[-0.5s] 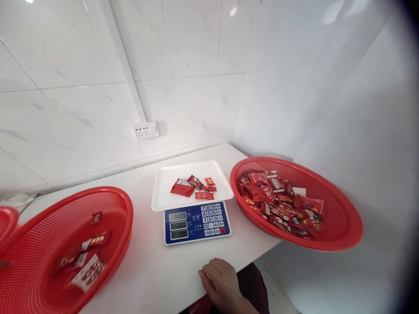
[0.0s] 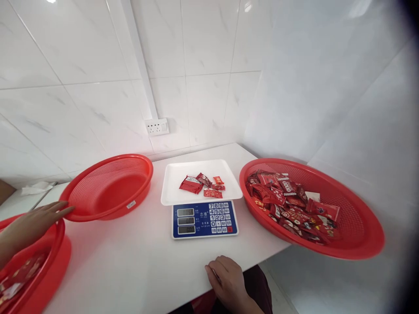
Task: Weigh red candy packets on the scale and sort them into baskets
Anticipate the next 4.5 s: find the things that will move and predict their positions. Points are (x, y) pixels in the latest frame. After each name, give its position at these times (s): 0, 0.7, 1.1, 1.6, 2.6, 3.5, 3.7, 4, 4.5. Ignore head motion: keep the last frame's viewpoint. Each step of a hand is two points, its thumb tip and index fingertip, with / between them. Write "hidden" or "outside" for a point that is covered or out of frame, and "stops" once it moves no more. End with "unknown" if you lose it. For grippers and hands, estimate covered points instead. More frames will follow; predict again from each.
large red packet with silver stripe: (191, 184) (191, 184) (191, 184) (136, 195) hidden hidden (143, 198) stops

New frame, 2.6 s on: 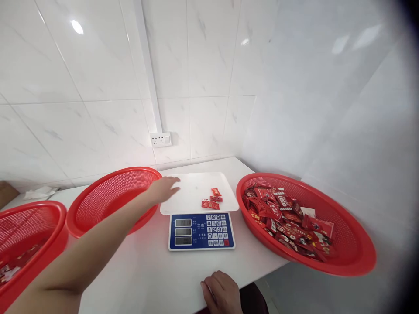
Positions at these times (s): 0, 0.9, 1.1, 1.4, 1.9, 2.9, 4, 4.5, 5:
small orange-red candy packets: (216, 195) (216, 195) (215, 195) hidden hidden (134, 188) stops
left hand: (178, 187)/(179, 181) (177, 192)/(177, 182) (214, 205)/(221, 195) (211, 195)/(214, 197) (144, 192)/(148, 185) unknown
right hand: (204, 281)/(206, 291) (205, 281)/(207, 291) (205, 281)/(207, 289) (205, 280)/(207, 289) (205, 282)/(205, 289) (284, 236)/(279, 220) (282, 216)/(282, 209) (290, 206)/(284, 191) (227, 182)/(223, 169)

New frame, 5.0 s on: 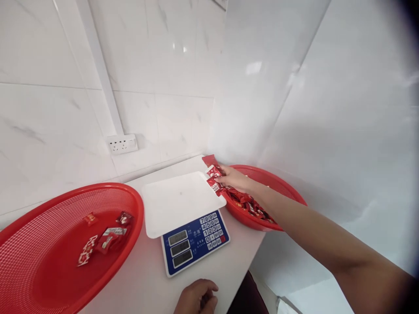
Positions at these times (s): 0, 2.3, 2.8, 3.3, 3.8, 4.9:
red packet with white label: (215, 186) (185, 211) stops
red and white KitKat-style packet: (213, 172) (174, 190) stops
red floral packet: (210, 161) (183, 188) stops
large red and yellow packet: hidden hidden (265, 191) (251, 174) (195, 195) (196, 196)
small red and black packet: hidden hidden (274, 183) (256, 169) (207, 182) hidden

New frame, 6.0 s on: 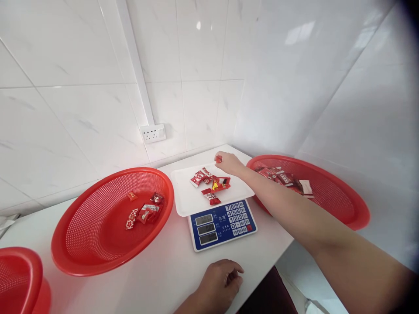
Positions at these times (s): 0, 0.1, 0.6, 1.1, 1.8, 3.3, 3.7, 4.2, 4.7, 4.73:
red floral packet: (207, 176) (207, 176) (211, 168) (211, 172) stops
large red and yellow packet: (221, 183) (221, 183) (221, 183) (220, 186) (227, 264) (235, 278) (237, 279) (233, 273) stops
small red and black packet: (219, 160) (218, 165) (221, 161) (233, 174) (257, 259) (259, 259) (244, 195) (219, 176) (216, 180) (216, 180)
left hand: (239, 279)/(245, 275) (239, 279)/(245, 275) (239, 279)/(245, 275) (240, 279)/(245, 275) (236, 266)/(234, 249) (239, 274)/(244, 265) (242, 278)/(246, 270) (238, 272)/(241, 265) (240, 275)/(241, 263) (241, 275)/(241, 263)
right hand: (217, 166)/(214, 164) (216, 171)/(215, 168) (219, 168)/(216, 165) (230, 183)/(228, 179) (245, 263)/(251, 261) (251, 256)/(245, 245) (236, 189)/(233, 187) (214, 172)/(215, 163) (241, 220)/(234, 218) (243, 228)/(237, 227)

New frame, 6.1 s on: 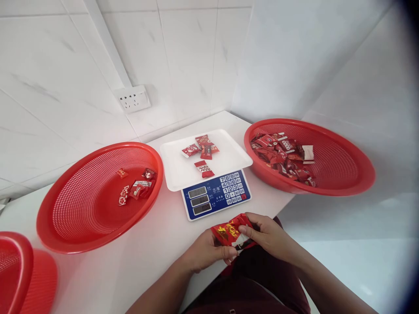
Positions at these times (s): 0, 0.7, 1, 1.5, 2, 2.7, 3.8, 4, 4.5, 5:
red and white KitKat-style packet: (191, 151) (191, 151) (191, 151) (191, 151) (191, 151) (191, 151) (187, 151) (187, 140) (208, 127) (205, 137)
large red and yellow packet: (233, 234) (229, 228) (228, 228) (209, 166) stops
left hand: (239, 250)/(237, 242) (230, 235)/(231, 237) (230, 233)/(231, 233) (235, 243)/(234, 233) (236, 246)/(237, 239) (237, 248)/(238, 240) (238, 251)/(238, 238) stops
right hand: (237, 224)/(237, 231) (236, 221)/(235, 227) (239, 218)/(238, 224) (244, 166)/(243, 163) (230, 209)/(238, 220) (229, 208)/(234, 219) (191, 155)/(180, 149) (187, 145)/(180, 138) (206, 129)/(202, 121) (204, 142)/(205, 136)

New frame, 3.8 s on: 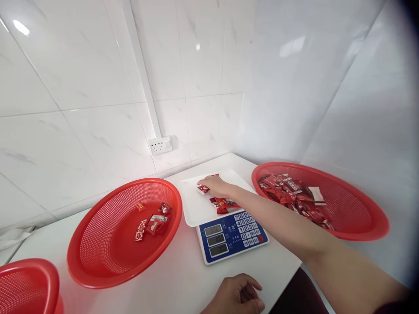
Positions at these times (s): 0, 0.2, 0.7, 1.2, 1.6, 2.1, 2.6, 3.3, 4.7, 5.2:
red and white KitKat-style packet: (204, 188) (204, 178) (221, 167) (219, 176) (219, 178) (233, 175) (267, 259) (239, 191) (229, 189) (229, 189)
red floral packet: (216, 179) (216, 179) (216, 179) (216, 179) (212, 179) (219, 172) (247, 287) (250, 290) (249, 289) (256, 300)
left hand: (266, 306)/(263, 291) (265, 307)/(263, 292) (265, 306)/(263, 292) (267, 307)/(263, 292) (265, 306)/(263, 292) (260, 294)/(257, 281) (252, 275)/(253, 277) (256, 281)/(255, 282) (261, 291)/(259, 286) (271, 302)/(264, 309)
right hand: (208, 191)/(197, 186) (204, 182)/(198, 176) (220, 169)/(217, 163) (218, 180)/(218, 175) (218, 182)/(219, 176) (226, 180)/(228, 177) (258, 268)/(256, 256) (227, 204)/(221, 189) (250, 255)/(244, 261) (249, 275)/(254, 288)

